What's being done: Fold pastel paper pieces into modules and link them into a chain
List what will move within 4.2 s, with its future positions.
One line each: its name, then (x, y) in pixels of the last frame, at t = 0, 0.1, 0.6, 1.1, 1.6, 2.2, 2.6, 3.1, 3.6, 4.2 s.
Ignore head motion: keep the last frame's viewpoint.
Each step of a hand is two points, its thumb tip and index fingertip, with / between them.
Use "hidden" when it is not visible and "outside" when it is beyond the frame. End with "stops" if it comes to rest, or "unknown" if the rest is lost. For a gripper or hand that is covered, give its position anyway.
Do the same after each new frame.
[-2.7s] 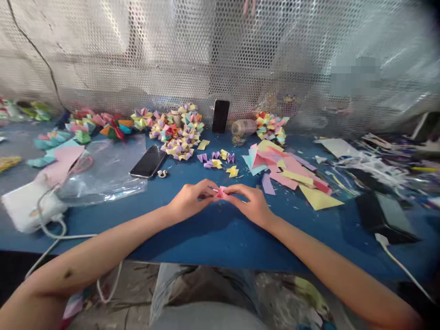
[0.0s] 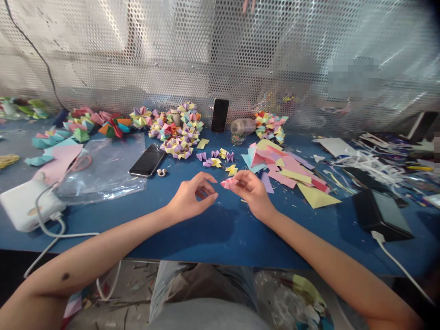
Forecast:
small pink folded paper module: (228, 183) (231, 184) (224, 193) (223, 191) (226, 193) (225, 191) (224, 197) stops
left hand: (218, 195)/(217, 183) (217, 194)/(214, 181) (220, 197)/(218, 194) (224, 201)/(220, 192) (224, 202)/(224, 195) (222, 202)/(222, 197) (223, 207)/(223, 203) stops
right hand: (231, 185)/(236, 180) (233, 184)/(236, 179) (228, 191)/(232, 189) (229, 188)/(232, 185) (229, 192)/(228, 186) (234, 200)/(227, 196) (232, 205)/(226, 200) (231, 206)/(225, 200) (233, 205)/(224, 198) (231, 205)/(221, 201)

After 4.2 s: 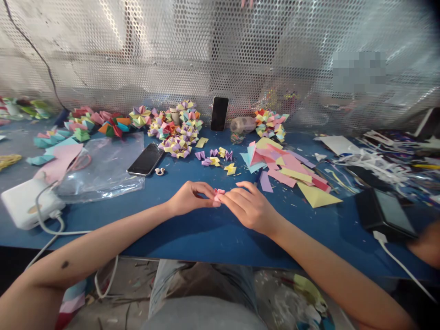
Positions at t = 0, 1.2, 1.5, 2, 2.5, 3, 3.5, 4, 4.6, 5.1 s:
left hand: (219, 206)/(218, 202) (219, 203)/(217, 191) (218, 206)/(213, 178) (221, 204)/(220, 187) (220, 203)/(218, 186) (220, 202)/(220, 189) (218, 193)/(219, 183) (220, 200)/(215, 184) (223, 206)/(221, 190) (219, 196)/(217, 189)
right hand: (227, 204)/(217, 199) (227, 192)/(225, 192) (229, 191)/(227, 193) (226, 190)/(227, 193) (223, 198)/(227, 181) (220, 198)/(222, 192) (225, 190)/(226, 190) (222, 198)/(222, 198) (220, 196)/(221, 197) (222, 196)/(223, 192)

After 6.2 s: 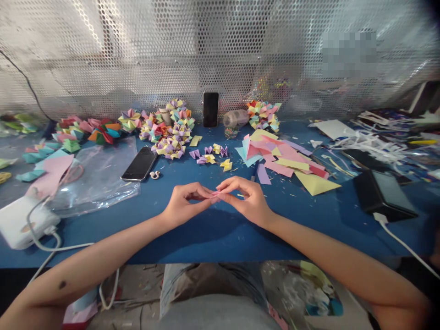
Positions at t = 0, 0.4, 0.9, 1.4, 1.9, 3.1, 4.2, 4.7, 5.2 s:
small pink folded paper module: (215, 194) (217, 196) (218, 193) (214, 191) (214, 190) (210, 183) (189, 161) stops
light blue paper piece: (242, 155) (242, 155) (242, 155) (242, 155) (242, 155) (242, 155) (243, 151) (224, 157) (208, 182)
left hand: (216, 201)/(212, 201) (216, 199)/(206, 198) (214, 190)/(210, 187) (213, 196)/(209, 180) (214, 191)/(213, 184) (205, 182)/(193, 181) (194, 175)/(197, 165) (220, 190)/(220, 175) (210, 174)/(211, 168)
right hand: (221, 197)/(224, 197) (220, 197)/(226, 186) (218, 190)/(231, 186) (219, 193)/(220, 191) (218, 193)/(221, 193) (215, 194)/(214, 183) (241, 161)/(249, 158) (230, 173)/(229, 176) (223, 196)/(217, 190)

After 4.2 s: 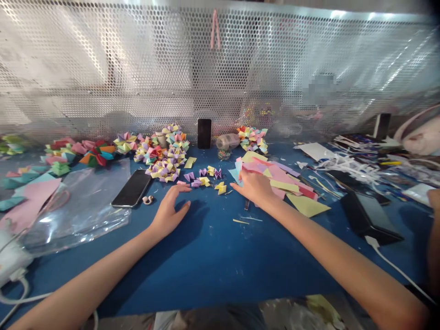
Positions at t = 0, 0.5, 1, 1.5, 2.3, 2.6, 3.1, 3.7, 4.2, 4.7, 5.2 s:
light blue paper piece: (235, 175) (217, 184) (202, 209) (205, 217) (215, 212) (214, 202) (211, 199) (212, 201) (212, 202) (210, 204) (210, 199)
left hand: (188, 201)/(191, 191) (215, 220)/(214, 202) (204, 200)/(205, 192) (208, 201)/(216, 202) (215, 217)/(223, 203) (211, 199)/(211, 187) (209, 194)/(205, 191) (210, 195)/(205, 193) (203, 183)/(204, 192) (204, 185)/(201, 196) (211, 195)/(212, 201)
right hand: (234, 184)/(241, 182) (224, 200)/(223, 202) (218, 224)/(211, 218) (213, 215)/(215, 217) (210, 204)/(213, 202) (219, 192)/(221, 196) (217, 192)/(221, 198) (216, 197)/(219, 202) (216, 197)/(223, 204) (216, 201)/(223, 209) (217, 196)/(224, 204)

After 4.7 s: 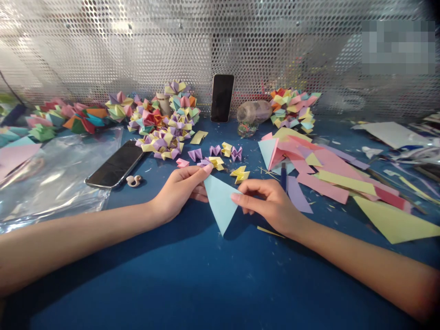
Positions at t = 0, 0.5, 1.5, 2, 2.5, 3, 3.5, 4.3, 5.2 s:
light blue paper piece: (222, 200) (223, 191) (232, 167) (225, 189) (226, 190) (230, 182) (231, 184) (232, 197) (231, 192)
left hand: (213, 167)/(207, 185) (224, 185)/(224, 195) (227, 188)/(224, 194) (226, 184)/(225, 192) (225, 185)/(225, 193) (226, 192)/(225, 180) (224, 186)/(224, 187) (220, 179)/(215, 185) (228, 194)/(228, 189)
right hand: (232, 196)/(243, 210) (236, 188)/(246, 204) (244, 172)/(250, 188) (241, 182)/(238, 190) (233, 196)/(227, 190) (233, 188)/(241, 195) (233, 190)/(240, 191) (234, 190)/(246, 186) (238, 184)/(247, 182)

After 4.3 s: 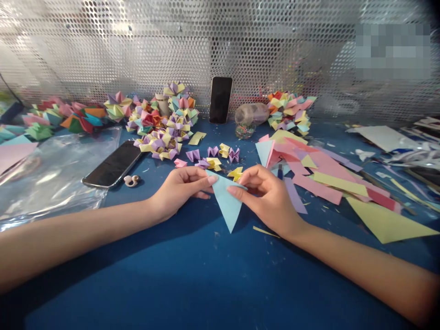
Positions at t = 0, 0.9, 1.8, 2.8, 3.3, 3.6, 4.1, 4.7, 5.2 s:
light blue paper piece: (228, 197) (227, 192) (224, 183) (226, 186) (230, 190) (227, 178) (224, 175) (220, 188) (215, 200)
left hand: (217, 179)/(212, 185) (225, 194)/(225, 189) (222, 190)/(221, 187) (220, 184)/(224, 182) (225, 195)/(219, 190) (220, 186)/(214, 182) (225, 192)/(217, 187) (225, 187)/(221, 199) (228, 204)/(205, 214)
right hand: (230, 190)/(242, 186) (235, 184)/(243, 182) (231, 191)/(234, 196) (233, 187)/(240, 174) (244, 176)/(241, 165) (232, 186)/(236, 164) (236, 182)/(237, 163) (235, 193)/(228, 173) (227, 194)/(219, 185)

